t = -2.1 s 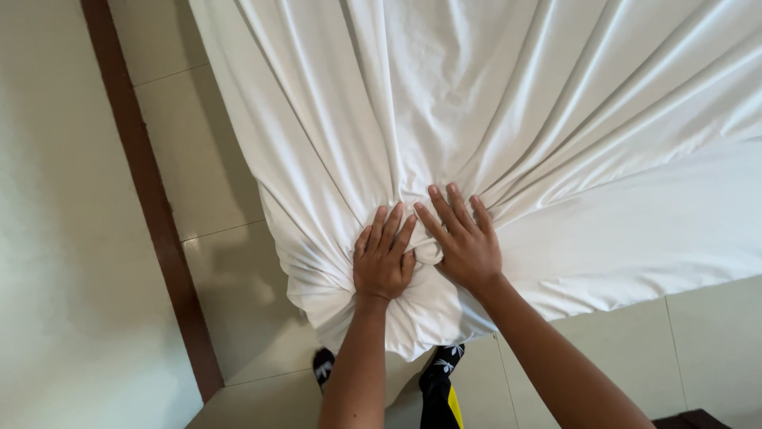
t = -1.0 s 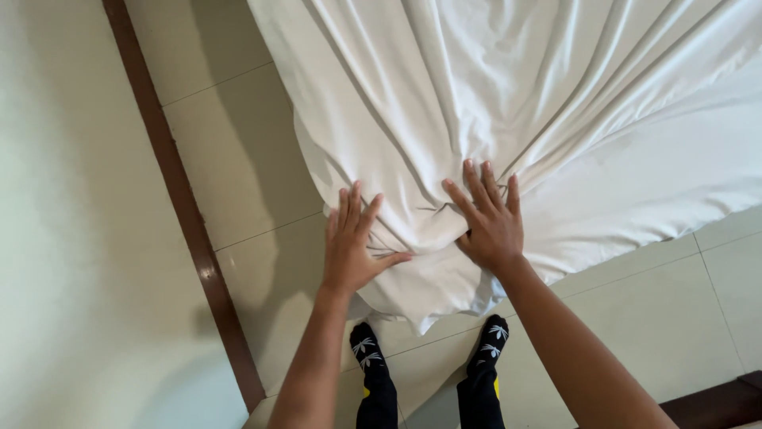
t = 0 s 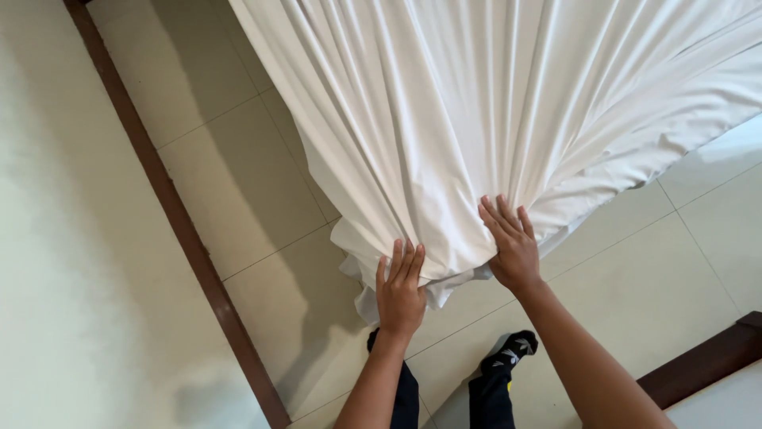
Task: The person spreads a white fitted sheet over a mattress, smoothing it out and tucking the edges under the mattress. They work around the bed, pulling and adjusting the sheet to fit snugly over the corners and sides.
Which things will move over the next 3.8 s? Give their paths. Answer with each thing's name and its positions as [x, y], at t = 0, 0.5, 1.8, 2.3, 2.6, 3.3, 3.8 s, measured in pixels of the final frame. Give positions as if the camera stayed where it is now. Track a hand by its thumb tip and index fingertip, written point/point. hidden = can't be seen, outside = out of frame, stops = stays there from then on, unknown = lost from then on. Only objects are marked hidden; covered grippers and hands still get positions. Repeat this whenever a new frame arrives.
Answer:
white bed sheet: [470, 119] outside stops
left hand: [419, 278]/[421, 244] [429, 298]/[410, 259] outside outside outside outside outside
right hand: [502, 240]/[480, 207] [521, 269]/[513, 225] outside outside outside outside outside

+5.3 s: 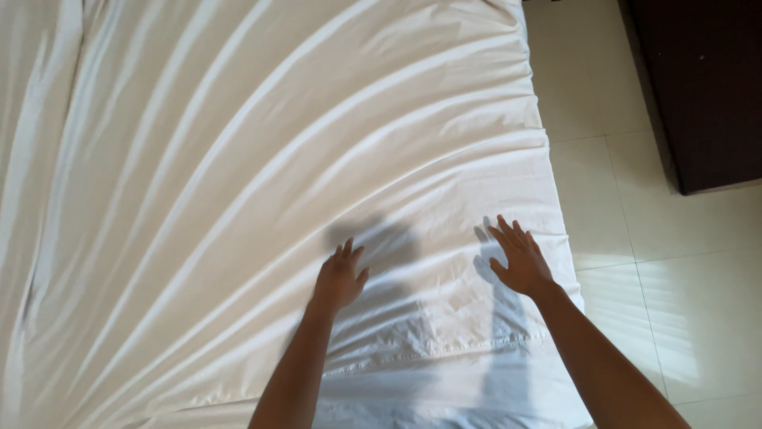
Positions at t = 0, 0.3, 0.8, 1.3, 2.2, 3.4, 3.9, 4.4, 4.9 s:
white bed sheet: [280, 191] [280, 191] [334, 215] [342, 214] [312, 173] [332, 194] [346, 204] [352, 211] [359, 212]
left hand: [366, 271]/[361, 248] [396, 260]/[387, 232] [412, 248]/[403, 222] [413, 241]/[408, 217] [395, 234]/[397, 214] [395, 282]/[386, 253] [395, 280]/[386, 251] [411, 290]/[393, 255] [419, 302]/[404, 272]
right hand: [492, 261]/[490, 227] [461, 247]/[463, 204] [452, 240]/[443, 210] [455, 221]/[443, 204] [450, 215]/[441, 204] [440, 276]/[431, 239] [472, 260]/[477, 228] [474, 247]/[469, 236] [477, 278]/[469, 267]

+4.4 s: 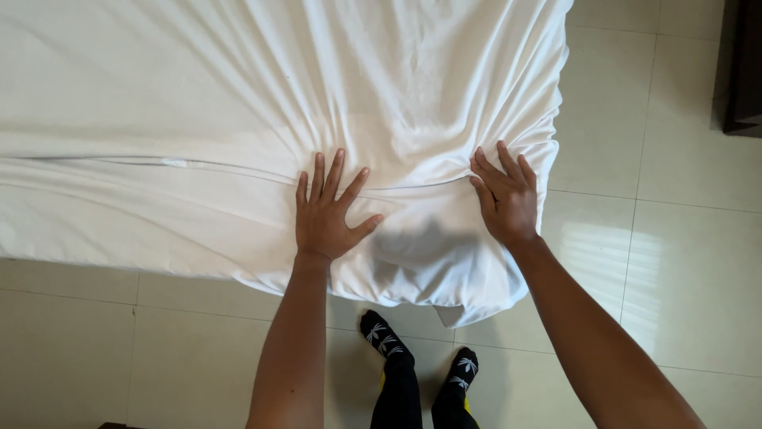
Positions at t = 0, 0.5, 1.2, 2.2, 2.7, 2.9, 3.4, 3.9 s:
white bed sheet: [327, 101] [337, 106] [338, 132] [335, 159] [316, 170] [317, 175] [321, 146] [316, 137]
left hand: [381, 217]/[366, 170] [388, 234]/[376, 194] [391, 256]/[382, 224] [386, 284]/[388, 275] [353, 320]/[354, 312] [382, 306]/[380, 296] [449, 283]/[455, 271] [450, 290]/[453, 281]
right hand: [474, 179]/[471, 164] [468, 219]/[461, 203] [468, 249]/[461, 230] [467, 234]/[462, 216] [464, 274]/[456, 253] [465, 281]/[457, 260] [472, 288]/[466, 267] [490, 253]/[482, 230]

